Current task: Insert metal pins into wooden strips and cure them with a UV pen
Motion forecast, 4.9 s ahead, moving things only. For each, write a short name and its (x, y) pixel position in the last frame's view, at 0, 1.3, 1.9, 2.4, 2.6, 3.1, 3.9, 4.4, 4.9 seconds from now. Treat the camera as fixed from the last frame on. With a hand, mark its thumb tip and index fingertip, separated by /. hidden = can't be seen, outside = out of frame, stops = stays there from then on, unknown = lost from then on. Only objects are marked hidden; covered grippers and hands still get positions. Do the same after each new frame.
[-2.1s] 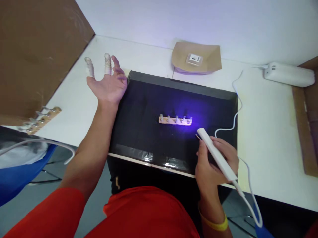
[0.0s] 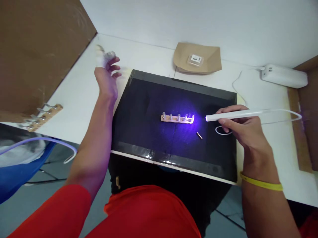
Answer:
white corded UV pen: (233, 115) (226, 114) (228, 114) (226, 118) (232, 117) (230, 117) (229, 117) (229, 117) (227, 114)
left hand: (89, 47)/(116, 58) (162, 90)/(162, 85) (162, 93)/(162, 85) (163, 92)/(161, 82) (163, 92)/(161, 82) (160, 88)/(159, 84) (144, 79)/(142, 79) (148, 83)/(145, 81) (147, 82)/(145, 81)

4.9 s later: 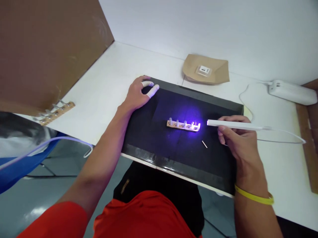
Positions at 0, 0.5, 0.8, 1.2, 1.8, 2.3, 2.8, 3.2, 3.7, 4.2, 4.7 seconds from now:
white corded UV pen: (235, 125) (239, 128) (242, 129) (246, 130) (250, 129) (251, 130) (250, 130) (247, 130) (242, 130) (242, 129) (242, 127)
left hand: (156, 88)/(154, 86) (153, 82)/(149, 83) (152, 81)/(149, 82) (152, 84)/(151, 83) (145, 81)/(143, 80) (125, 76)/(111, 70) (127, 75)/(115, 71) (124, 77)/(116, 71) (125, 75)/(116, 73) (126, 72)/(110, 66) (126, 71)/(108, 67)
right hand: (217, 127)/(228, 121) (221, 130)/(231, 125) (226, 132)/(234, 125) (230, 133)/(238, 126) (230, 132)/(240, 127) (230, 132)/(239, 127) (230, 131)/(239, 126) (227, 132)/(237, 126) (223, 132)/(231, 127) (224, 131)/(232, 126) (224, 129)/(232, 124)

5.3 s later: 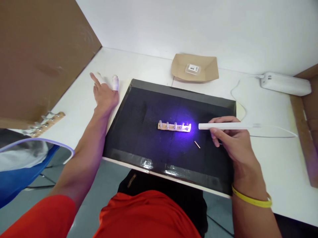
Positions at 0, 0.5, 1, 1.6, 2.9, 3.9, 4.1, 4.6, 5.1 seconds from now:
white corded UV pen: (226, 126) (222, 117) (206, 96) (195, 97) (181, 94) (177, 92) (176, 93) (174, 93) (190, 97)
right hand: (210, 128)/(217, 124) (207, 123)/(215, 119) (196, 106)/(199, 102) (185, 108)/(191, 103) (170, 105)/(177, 102) (168, 104)/(172, 102) (166, 104)/(172, 102) (165, 105)/(170, 104) (181, 107)/(186, 105)

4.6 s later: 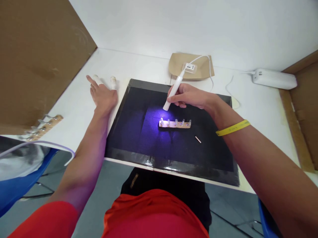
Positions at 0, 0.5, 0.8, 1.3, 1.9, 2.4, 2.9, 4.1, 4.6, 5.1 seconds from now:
white corded UV pen: (174, 91) (190, 94) (198, 95) (207, 101) (219, 141) (205, 149) (190, 153) (189, 159) (202, 158) (204, 158)
right hand: (166, 102)/(170, 101) (181, 104)/(186, 102) (188, 106)/(193, 102) (192, 109)/(196, 107) (203, 134)/(211, 133) (194, 141)/(199, 142) (181, 144)/(186, 145) (179, 149)/(185, 149) (191, 147)/(199, 147) (193, 149)/(201, 149)

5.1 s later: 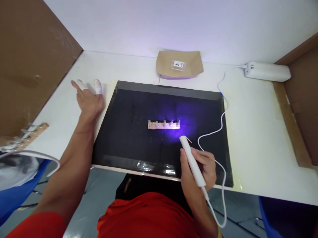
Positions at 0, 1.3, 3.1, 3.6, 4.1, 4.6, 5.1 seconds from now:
white corded UV pen: (193, 161) (181, 154) (196, 155) (212, 170) (210, 169) (207, 167) (206, 167)
right hand: (182, 151)/(190, 151) (171, 143)/(182, 141) (184, 142)/(206, 143) (196, 154)/(219, 154) (191, 156)/(208, 152) (190, 155)/(204, 151) (190, 155)/(204, 151)

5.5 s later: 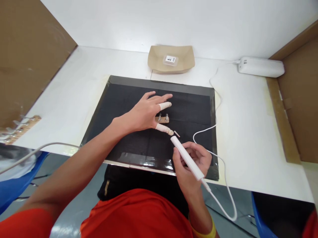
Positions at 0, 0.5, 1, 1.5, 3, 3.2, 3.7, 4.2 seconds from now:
white corded UV pen: (187, 159) (193, 183) (203, 137) (208, 113) (214, 118) stops
wooden strip with five metal pins: (158, 119) (158, 119) (158, 119) (158, 119) (154, 114) (155, 116) (165, 115) (174, 129)
left hand: (169, 130)/(171, 107) (117, 115)/(113, 104) (121, 121)/(117, 107) (121, 121)/(118, 107) (117, 119)/(115, 106) (118, 120)/(117, 107) stops
right hand: (176, 149)/(188, 143) (180, 183)/(184, 177) unknown

